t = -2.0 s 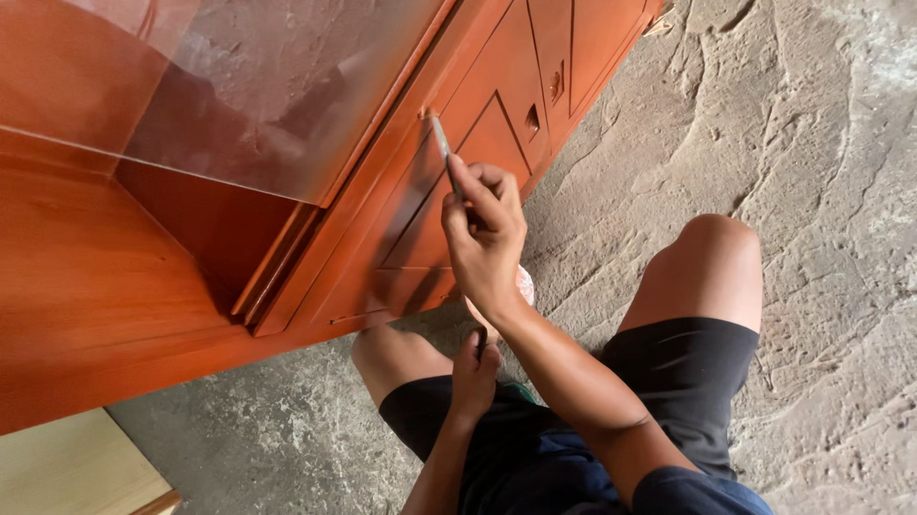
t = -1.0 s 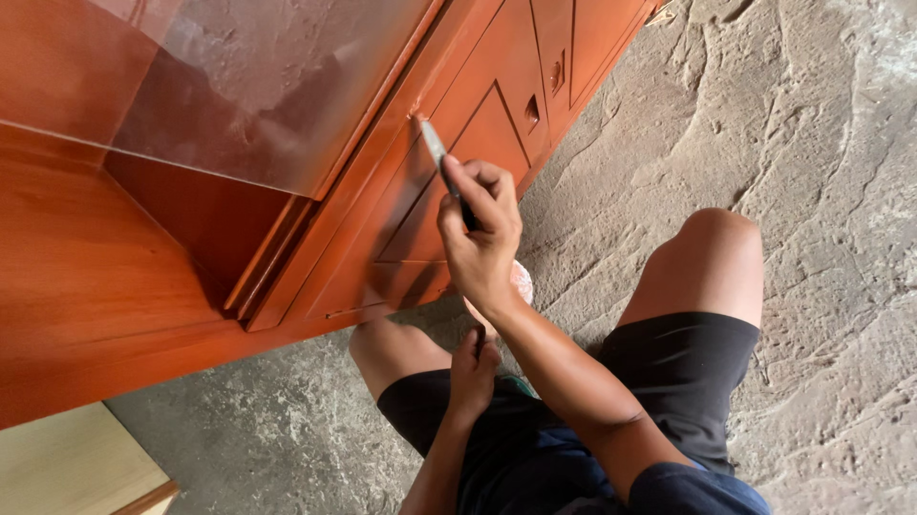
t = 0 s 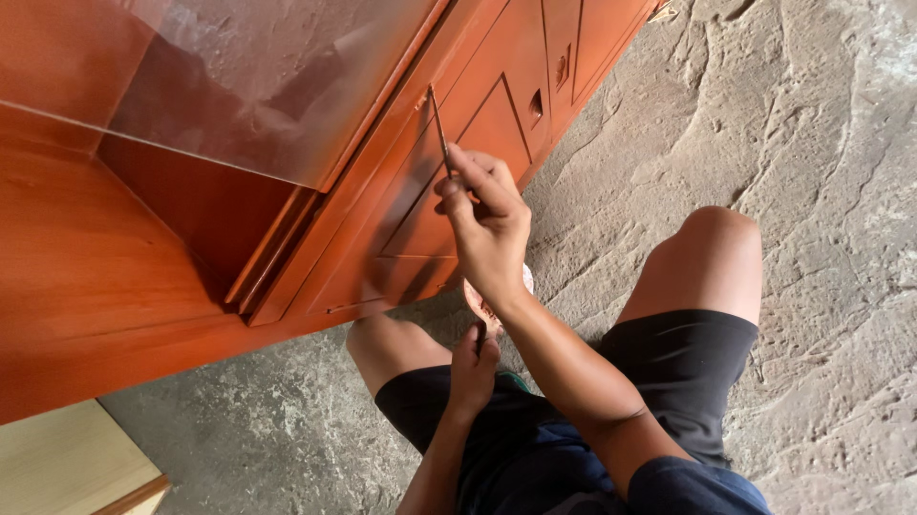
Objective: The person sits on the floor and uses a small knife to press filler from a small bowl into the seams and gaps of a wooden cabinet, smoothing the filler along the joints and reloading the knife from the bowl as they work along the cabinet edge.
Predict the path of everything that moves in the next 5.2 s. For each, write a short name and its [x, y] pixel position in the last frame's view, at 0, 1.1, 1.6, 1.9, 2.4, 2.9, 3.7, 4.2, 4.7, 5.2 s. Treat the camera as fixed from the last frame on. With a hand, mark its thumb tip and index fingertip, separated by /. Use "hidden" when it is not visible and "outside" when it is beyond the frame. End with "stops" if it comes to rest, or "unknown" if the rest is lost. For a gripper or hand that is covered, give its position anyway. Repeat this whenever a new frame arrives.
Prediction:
small knife with dark handle: [446, 150] [411, 179] [440, 170] [462, 155] [425, 167] [448, 142] [488, 116] [480, 134] [453, 153] [487, 109]
right hand: [449, 184]/[447, 150] [403, 219]/[411, 182] [439, 201]/[442, 166] [460, 189]/[464, 156] [422, 214]/[426, 178] [450, 184]/[452, 145] [497, 137]/[494, 112] [490, 150]/[485, 129] [465, 166]/[457, 151] [491, 130]/[488, 106]

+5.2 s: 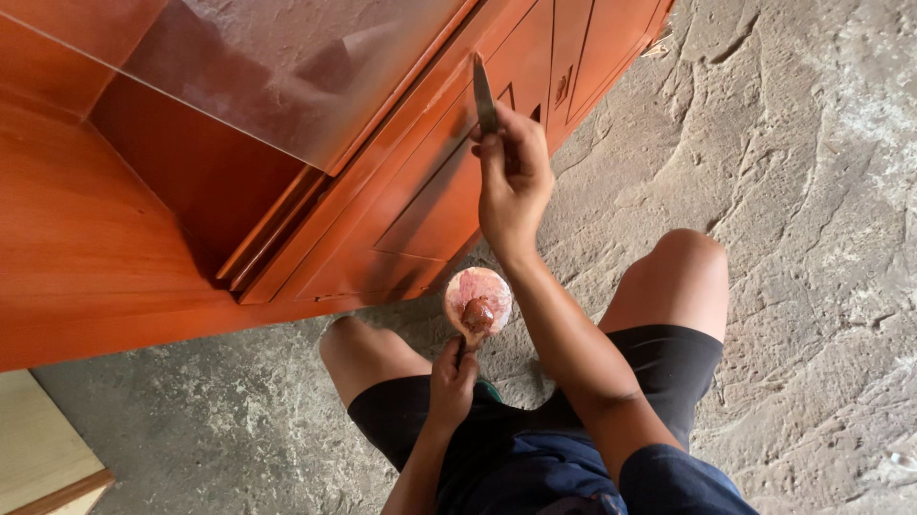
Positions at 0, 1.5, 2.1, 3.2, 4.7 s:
small knife with dark handle: [489, 117] [477, 127] [509, 96] [459, 186] [562, 317]
small round bowl of reddish filler: [479, 300] [479, 303] [477, 303] [480, 295] [509, 251]
left hand: [472, 356]/[477, 352] [473, 357]/[479, 352] [473, 357]/[477, 353] [477, 350]/[480, 344] [499, 316]/[504, 306]
right hand: [491, 138]/[490, 115] [484, 146]/[477, 121] [511, 116]/[514, 89] [470, 197]/[462, 184] [567, 332]/[552, 309]

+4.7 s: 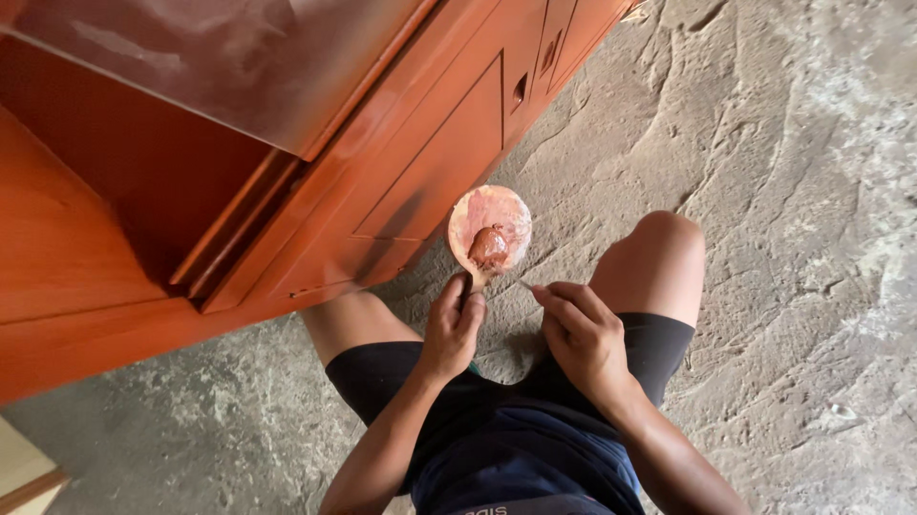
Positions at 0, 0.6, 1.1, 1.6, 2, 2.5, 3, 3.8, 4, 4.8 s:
small knife with dark handle: [546, 296] [552, 279] [567, 249] [546, 267] [529, 325] [485, 201] [419, 173] [403, 135] stops
small round bowl of reddish filler: [490, 229] [496, 225] [491, 250] [490, 281] [492, 294] [465, 283] [455, 297] [452, 302] stops
left hand: [480, 296]/[485, 285] [493, 289]/[487, 288] [489, 301]/[481, 309] [476, 321]/[464, 324] [468, 328]/[464, 324] [452, 323]/[448, 324] [445, 341]/[443, 343] [441, 347]/[438, 349] stops
right hand: [550, 311]/[537, 288] [553, 293]/[541, 269] [571, 263]/[575, 250] [545, 281]/[553, 266] [519, 345]/[540, 322] [486, 219]/[497, 188] [423, 188]/[430, 150] [395, 173]/[409, 133] [392, 165]/[406, 124] [403, 169]/[414, 134]

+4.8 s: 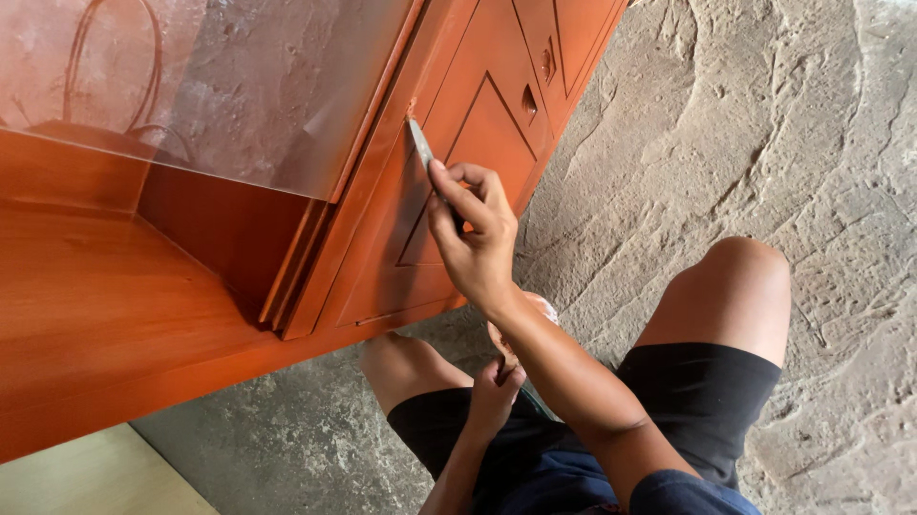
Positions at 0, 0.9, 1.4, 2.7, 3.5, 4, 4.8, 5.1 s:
left hand: [523, 369]/[520, 374] [516, 364]/[519, 358] [520, 361]/[518, 362] [520, 363]/[522, 360] [523, 362]/[521, 362] [521, 364]/[519, 368] [521, 360]/[523, 354] [524, 361]/[524, 361]
right hand: [435, 201]/[435, 167] [437, 194]/[435, 162] [449, 190]/[448, 161] [438, 216]/[430, 182] [434, 214]/[437, 179] [437, 222]/[427, 188] [433, 213]/[431, 181] [436, 207]/[436, 175]

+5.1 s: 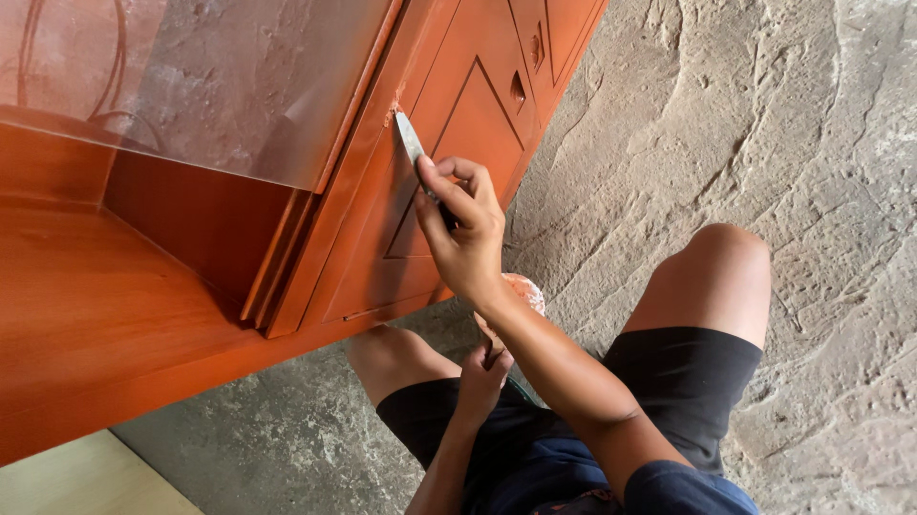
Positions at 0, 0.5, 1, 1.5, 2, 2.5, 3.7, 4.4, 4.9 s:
small knife with dark handle: [423, 166] [425, 154] [417, 164] [421, 175] [430, 173] [439, 125] [447, 123] [459, 137] [433, 151]
right hand: [423, 197]/[423, 165] [426, 187]/[426, 153] [427, 206]/[421, 167] [428, 209]/[424, 179] [430, 200]/[425, 170] [444, 165]/[442, 126] [453, 159]/[451, 124] [470, 156]/[466, 129] [447, 163]/[435, 143]

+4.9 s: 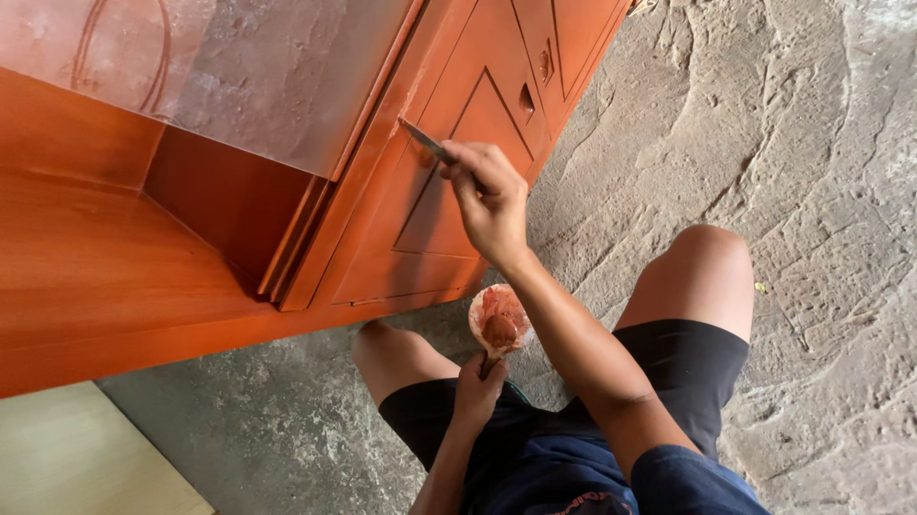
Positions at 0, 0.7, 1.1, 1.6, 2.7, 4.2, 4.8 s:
small knife with dark handle: [444, 154] [450, 127] [458, 123] [439, 163] [436, 176] [442, 160] [476, 104]
right hand: [457, 166]/[447, 147] [459, 141]/[454, 116] [464, 133]/[456, 114] [447, 172]/[436, 158] [443, 185]/[432, 167] [448, 167]/[440, 152] [482, 119]/[481, 90]

